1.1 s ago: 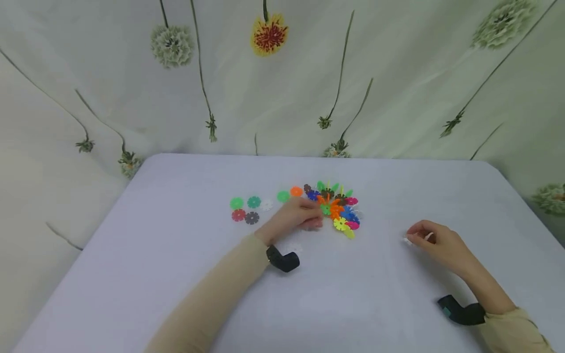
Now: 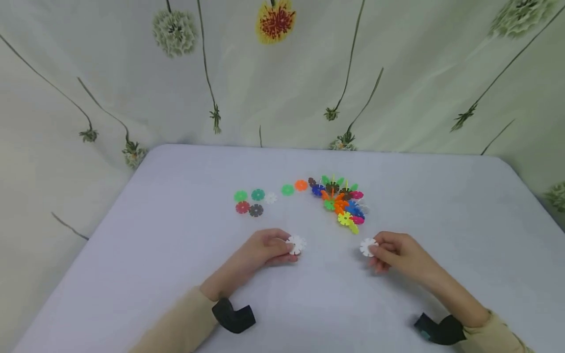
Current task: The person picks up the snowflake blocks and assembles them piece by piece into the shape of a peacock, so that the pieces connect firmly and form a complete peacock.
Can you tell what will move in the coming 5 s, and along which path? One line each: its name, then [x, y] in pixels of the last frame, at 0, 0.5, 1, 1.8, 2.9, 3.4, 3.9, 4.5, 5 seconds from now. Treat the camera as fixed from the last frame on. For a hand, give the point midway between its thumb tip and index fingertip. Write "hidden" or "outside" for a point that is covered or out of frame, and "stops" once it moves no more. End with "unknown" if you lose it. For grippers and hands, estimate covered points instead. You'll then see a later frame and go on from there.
white snowflake block: [368, 247] [326, 255] [325, 259] stops
white snowflake block: [296, 244] [307, 258] [309, 263] stops
left hand: [282, 242] [296, 257] [299, 260] stops
right hand: [358, 251] [312, 261] [310, 263] [311, 267] [310, 268] [312, 263] [313, 262] [310, 262] [306, 268]

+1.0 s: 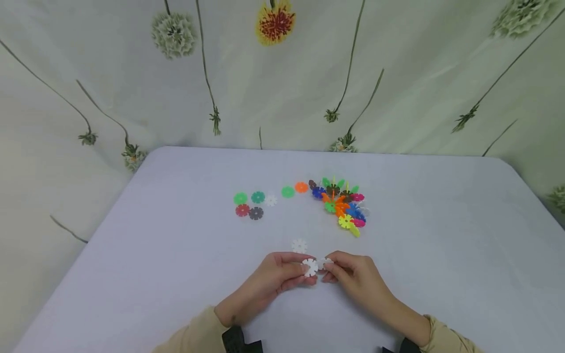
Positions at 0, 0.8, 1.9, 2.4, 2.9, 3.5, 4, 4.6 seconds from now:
white snowflake block: [326, 263] [324, 267] [322, 266] [325, 263] [323, 263] [324, 262] [324, 263] [331, 251]
left hand: [299, 263] [299, 264] [297, 266] [297, 264] [297, 265] [297, 264] [300, 266] [281, 243]
right hand: [311, 267] [311, 270] [311, 271] [312, 267] [313, 265] [310, 266] [307, 271] [317, 257]

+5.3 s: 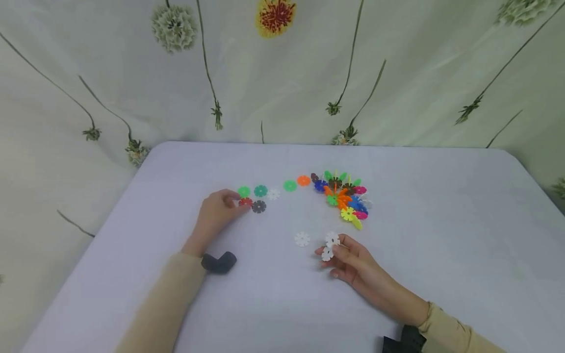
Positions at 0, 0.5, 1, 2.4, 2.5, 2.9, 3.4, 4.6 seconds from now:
red snowflake block: [245, 203] [259, 209] [311, 253] [316, 254] [323, 254] [322, 257] [325, 258] [325, 264]
green snowflake block: [244, 191] [244, 191] [244, 191] [244, 191] [244, 191] [244, 191] [249, 201] [311, 253]
left hand: [232, 203] [249, 218] [300, 259] [301, 255] [278, 229] [228, 189] [254, 211] [301, 253]

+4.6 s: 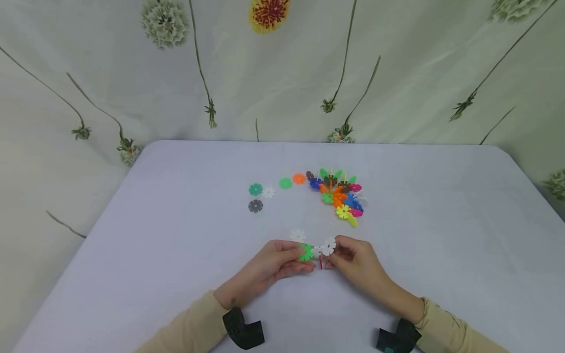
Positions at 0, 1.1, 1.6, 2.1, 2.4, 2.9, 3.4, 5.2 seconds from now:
white snowflake block: [328, 246] [340, 241] [341, 248] [340, 249] [334, 249] [332, 250] [330, 255] [398, 213]
white snowflake block: [318, 251] [330, 247] [333, 254] [331, 258] [325, 257] [325, 258] [325, 262] [391, 212]
red snowflake block: [320, 263] [325, 238] [326, 245] [322, 250] hidden hidden hidden [387, 203]
green snowflake block: [306, 252] [320, 253] [324, 262] [326, 268] [318, 266] [319, 269] [319, 273] [387, 219]
teal snowflake block: [255, 189] [255, 189] [256, 192] [263, 197] [314, 249] [314, 250] [317, 254] hidden
left hand: [297, 252] [293, 252] [242, 186] [253, 199] [298, 242] [301, 245] [303, 249] [246, 206]
right hand: [315, 254] [320, 245] [322, 246] [324, 250] [320, 251] [319, 253] [317, 258] [383, 201]

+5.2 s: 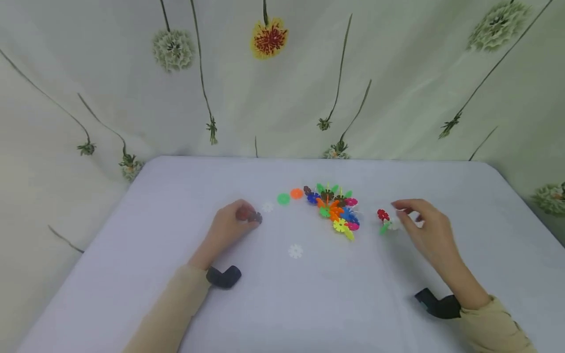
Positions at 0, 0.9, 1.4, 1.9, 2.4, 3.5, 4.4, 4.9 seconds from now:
white snowflake block: [296, 251] [316, 246] [325, 260] [325, 269] [332, 252] [325, 257] [319, 269] [322, 272]
white snowflake block: [267, 206] [267, 206] [267, 206] [267, 206] [267, 206] [274, 218] [308, 249] [314, 257]
dark brown snowflake block: [255, 218] [292, 234] [310, 253] [315, 263] [320, 254] [321, 271] [323, 285] [329, 287]
left hand: [245, 218] [284, 236] [300, 255] [305, 264] [287, 240] [263, 215] [301, 245] [303, 258]
right hand: [378, 213] [302, 244] [312, 255] [311, 263] [318, 250] [314, 255] [308, 268] [310, 269]

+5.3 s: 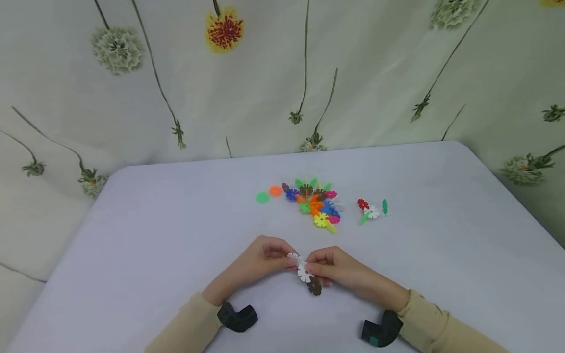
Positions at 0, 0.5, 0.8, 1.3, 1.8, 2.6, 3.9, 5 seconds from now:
white snowflake block: [305, 273] [305, 270] [304, 266] [304, 263] [304, 265] [302, 259] [302, 254] [299, 278]
white snowflake block: [296, 260] [294, 256] [290, 250] [291, 250] [293, 255] [293, 248] [298, 250] [288, 289]
dark brown snowflake block: [314, 286] [312, 285] [308, 282] [308, 278] [309, 281] [304, 275] [298, 268] hidden
green snowflake block: [262, 197] [262, 197] [262, 197] [262, 197] [262, 197] [262, 197] [254, 209] [295, 259]
left hand: [287, 261] [285, 259] [282, 253] [283, 254] [284, 258] [284, 251] [246, 213] [283, 255]
right hand: [294, 270] [292, 269] [292, 265] [293, 261] [293, 264] [292, 261] [290, 250] [287, 273]

